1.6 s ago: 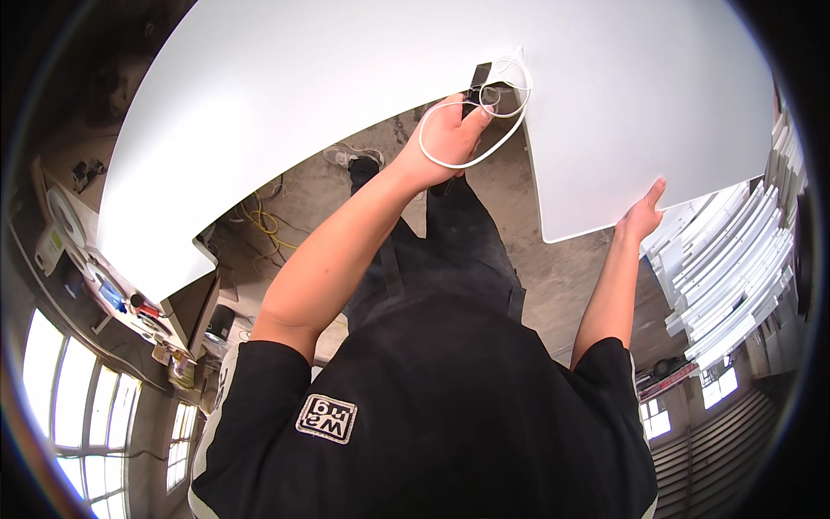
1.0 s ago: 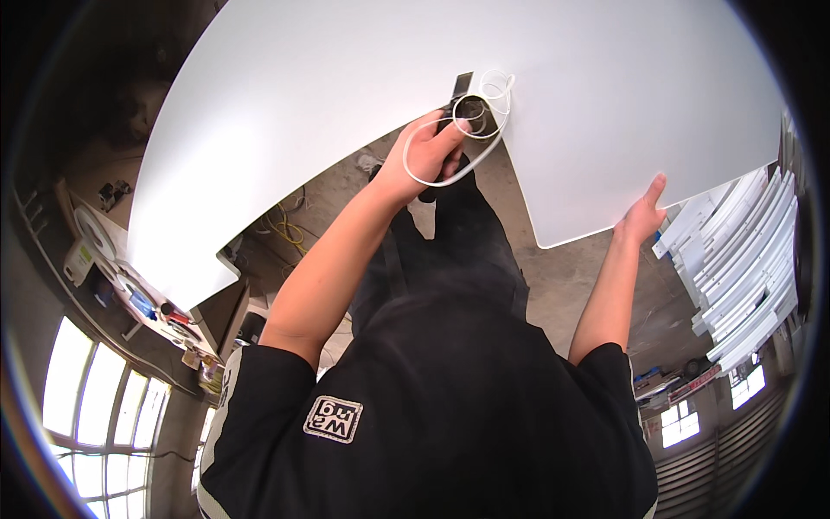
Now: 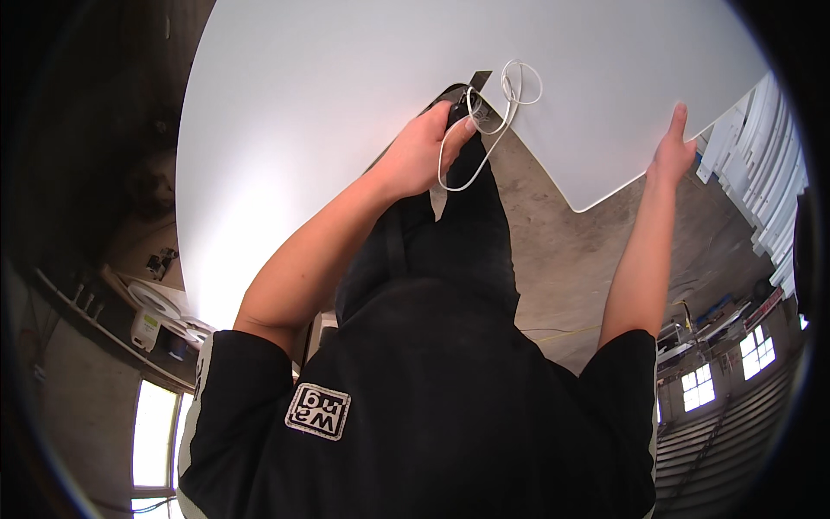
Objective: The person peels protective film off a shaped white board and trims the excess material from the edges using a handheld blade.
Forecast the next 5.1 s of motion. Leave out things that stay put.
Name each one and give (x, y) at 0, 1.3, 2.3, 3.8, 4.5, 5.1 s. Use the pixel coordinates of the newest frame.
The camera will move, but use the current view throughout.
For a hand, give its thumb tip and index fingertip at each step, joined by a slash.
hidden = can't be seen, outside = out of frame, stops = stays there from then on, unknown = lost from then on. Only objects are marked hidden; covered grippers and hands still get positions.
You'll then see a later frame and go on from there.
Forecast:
black utility knife: (467, 100) (535, 186) (556, 207) (657, 139) (661, 148) (706, 116)
thin white edge trim strip: (485, 122) (567, 192) (585, 192) (652, 174) (663, 180) (704, 146)
left hand: (473, 120)/(458, 137) (537, 202)/(516, 196) (564, 213)/(556, 226) (668, 148)/(660, 156) (674, 159)/(662, 163) (715, 128)/(703, 129)
right hand: (676, 102)/(673, 117) (670, 95)/(668, 106) (681, 81)/(671, 79) (722, 64)/(715, 76) unknown

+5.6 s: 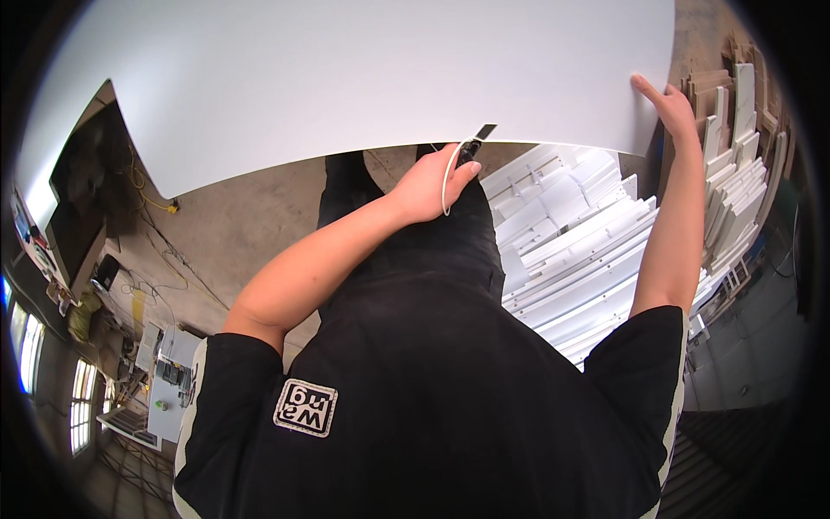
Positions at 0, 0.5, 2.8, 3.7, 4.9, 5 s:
black utility knife: (471, 148) (557, 148) (134, 148) (124, 82) (154, 178) (150, 198)
thin white edge trim strip: (447, 175) (538, 164) hidden hidden hidden hidden
left hand: (475, 166)/(457, 170) (564, 166)/(543, 163) (132, 138)/(126, 131) (128, 79)/(125, 67) (171, 173)/(168, 165) (169, 185)/(165, 178)
right hand: (633, 80)/(650, 89) (626, 79)/(641, 89) outside outside stops

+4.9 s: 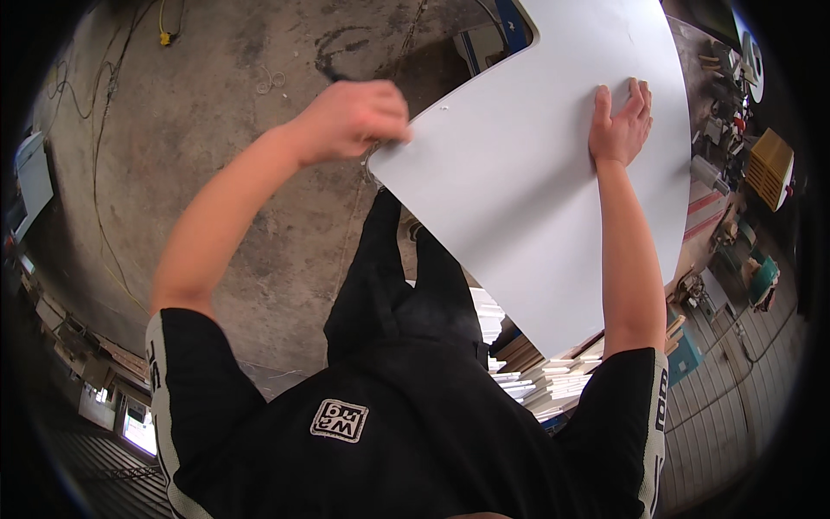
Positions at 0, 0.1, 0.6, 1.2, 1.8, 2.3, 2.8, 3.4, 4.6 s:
black utility knife: (357, 93) (322, 99) hidden hidden (300, 158) hidden hidden hidden (373, 241)
left hand: (381, 127)/(407, 134) (365, 132)/(393, 139) (504, 57)/(519, 59) (376, 131)/(399, 134) (365, 148)/(380, 145) (393, 195)/(399, 187) (413, 208)/(428, 201) (355, 148)/(353, 134) (409, 198)/(411, 190)
right hand: (599, 87)/(633, 79) (600, 88)/(633, 79) (604, 85)/(635, 78) (609, 87)/(639, 79) (609, 80)/(641, 75) (608, 73)/(642, 70) (602, 62)/(639, 58) (628, 270)/(640, 273) (612, 303)/(599, 292)

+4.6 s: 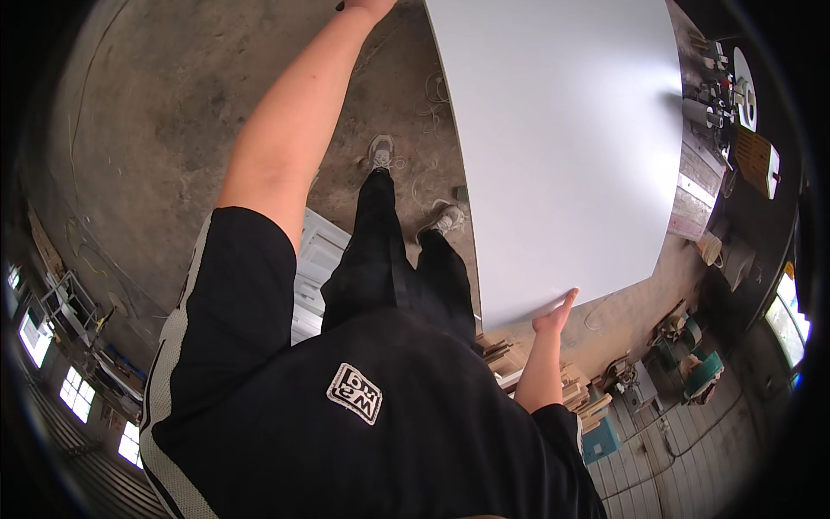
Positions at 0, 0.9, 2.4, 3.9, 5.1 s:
black utility knife: (342, 6) hidden hidden (468, 310) (435, 299)
left hand: outside (476, 305)/(479, 304) (477, 324)/(483, 322) (468, 316)/(462, 311) (450, 309)/(440, 300)
right hand: (578, 288)/(560, 280) (577, 282)/(559, 264) (567, 279)/(551, 264) (490, 310)/(481, 306) (481, 307)/(475, 306)

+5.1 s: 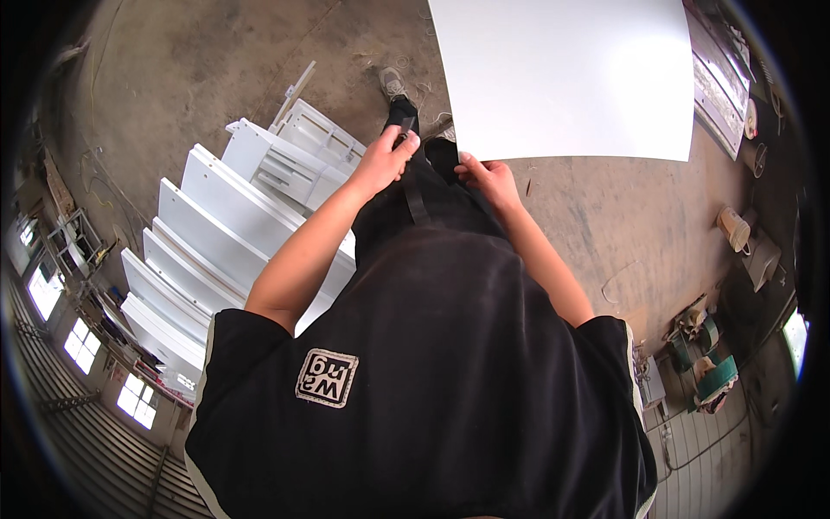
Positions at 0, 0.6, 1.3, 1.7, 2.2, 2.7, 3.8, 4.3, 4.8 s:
black utility knife: (403, 132) (515, 172) (515, 170) (515, 171) (491, 177) (398, 132) outside outside hidden
left hand: (421, 145)/(412, 140) (450, 139)/(459, 134) (460, 184)/(468, 183) (456, 168)/(464, 161) (454, 195)/(463, 191) (422, 133)/(413, 140) outside unknown
right hand: (466, 156)/(462, 166) (523, 140)/(516, 144) (525, 142)/(518, 145) (524, 141)/(517, 146) (492, 148)/(487, 160) (485, 166)/(485, 185) outside outside outside

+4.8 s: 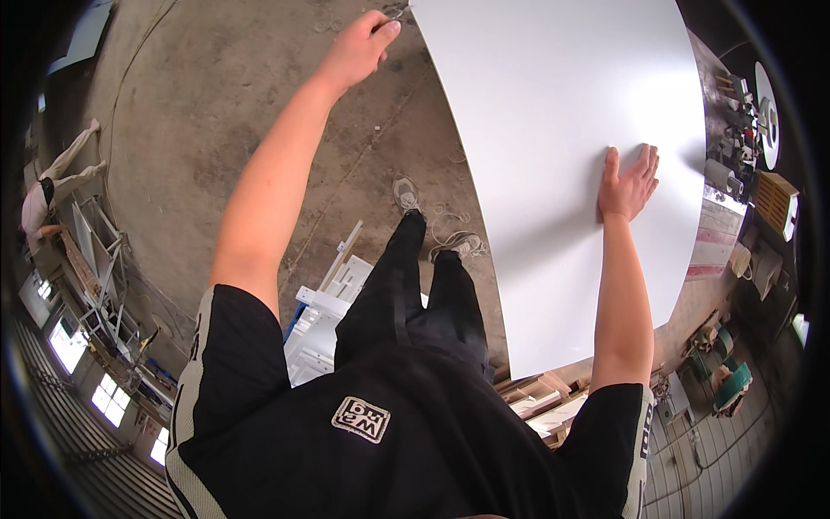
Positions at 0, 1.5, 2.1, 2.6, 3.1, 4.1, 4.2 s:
black utility knife: (385, 25) (464, 279) (404, 46) (354, 34) outside outside outside
left hand: (400, 25)/(389, 36) (491, 258)/(482, 252) (433, 44)/(421, 55) (367, 4)/(363, 14) outside outside outside
right hand: (611, 148)/(647, 145) (609, 140)/(647, 138) (611, 147)/(645, 141) (601, 132)/(634, 129) outside (662, 17)/(683, 44) (662, 17)/(683, 44)

